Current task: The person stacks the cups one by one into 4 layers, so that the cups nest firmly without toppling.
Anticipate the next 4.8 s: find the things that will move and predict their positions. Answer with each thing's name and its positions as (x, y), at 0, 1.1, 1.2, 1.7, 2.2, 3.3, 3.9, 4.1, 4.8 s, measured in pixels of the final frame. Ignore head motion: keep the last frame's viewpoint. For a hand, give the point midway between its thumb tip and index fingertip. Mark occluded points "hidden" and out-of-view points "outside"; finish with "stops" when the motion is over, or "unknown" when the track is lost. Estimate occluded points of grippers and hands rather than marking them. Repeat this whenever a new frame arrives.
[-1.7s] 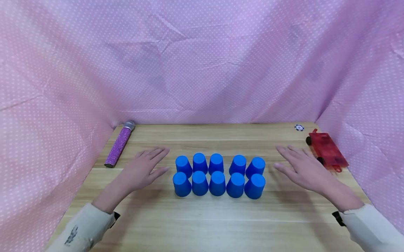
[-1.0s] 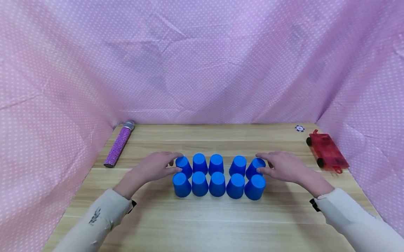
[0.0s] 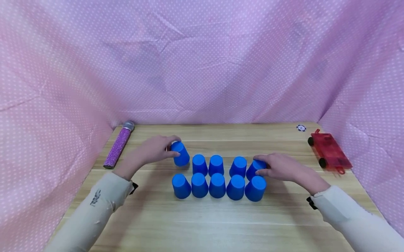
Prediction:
blue plastic cup: (180, 154) (216, 144) stops
left hand: (178, 150) (217, 140) (218, 140) (219, 140) (220, 140) (206, 144) (198, 162) stops

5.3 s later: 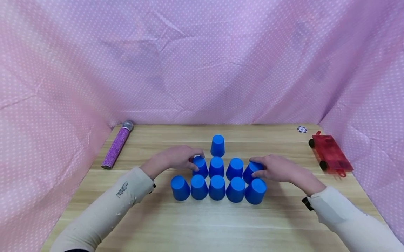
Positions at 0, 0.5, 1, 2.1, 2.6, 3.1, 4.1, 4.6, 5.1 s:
blue plastic cup: (253, 171) (252, 171) (250, 157) (233, 148) stops
right hand: (251, 170) (251, 169) (248, 151) (231, 142) unknown

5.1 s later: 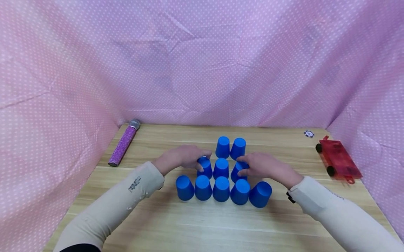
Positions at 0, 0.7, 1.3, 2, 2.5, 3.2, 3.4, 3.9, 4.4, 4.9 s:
blue plastic cup: (205, 167) (203, 160) (207, 148) (211, 147) (211, 147) (211, 146) (211, 140) stops
left hand: (204, 169) (203, 155) (206, 144) (209, 143) (209, 143) (208, 141) (209, 134) (223, 160) (225, 167) (225, 169)

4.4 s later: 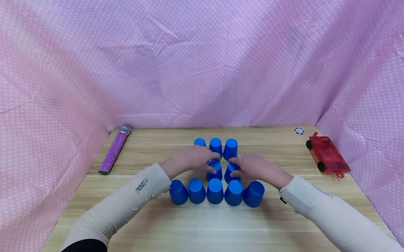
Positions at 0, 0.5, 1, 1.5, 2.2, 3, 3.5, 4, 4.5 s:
blue plastic cup: (232, 172) (232, 172) (232, 172) (236, 170) (248, 159) (247, 153) stops
right hand: (229, 170) (229, 169) (229, 169) (234, 165) (246, 153) (246, 146) (245, 145) unknown

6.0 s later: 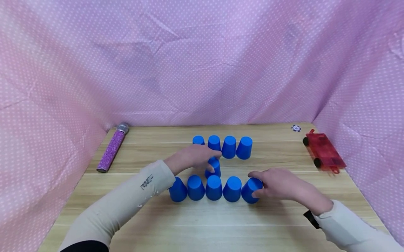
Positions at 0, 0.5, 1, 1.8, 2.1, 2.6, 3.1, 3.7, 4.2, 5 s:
blue plastic cup: (213, 167) (214, 167) (206, 138) (206, 133) stops
left hand: (215, 169) (215, 167) (206, 134) (207, 127) (208, 126) (208, 126) (204, 126) (184, 178) (178, 186) (175, 189)

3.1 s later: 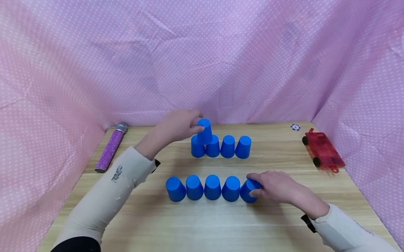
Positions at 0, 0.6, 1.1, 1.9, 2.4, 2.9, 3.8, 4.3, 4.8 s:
blue plastic cup: (250, 190) (251, 191) (250, 191) (250, 191) (250, 191) (254, 166) (239, 133) stops
left hand: (202, 125) (181, 178) (176, 185) (173, 189) stops
right hand: (248, 189) (248, 189) (248, 188) (248, 189) (248, 189) (252, 163) (238, 125) stops

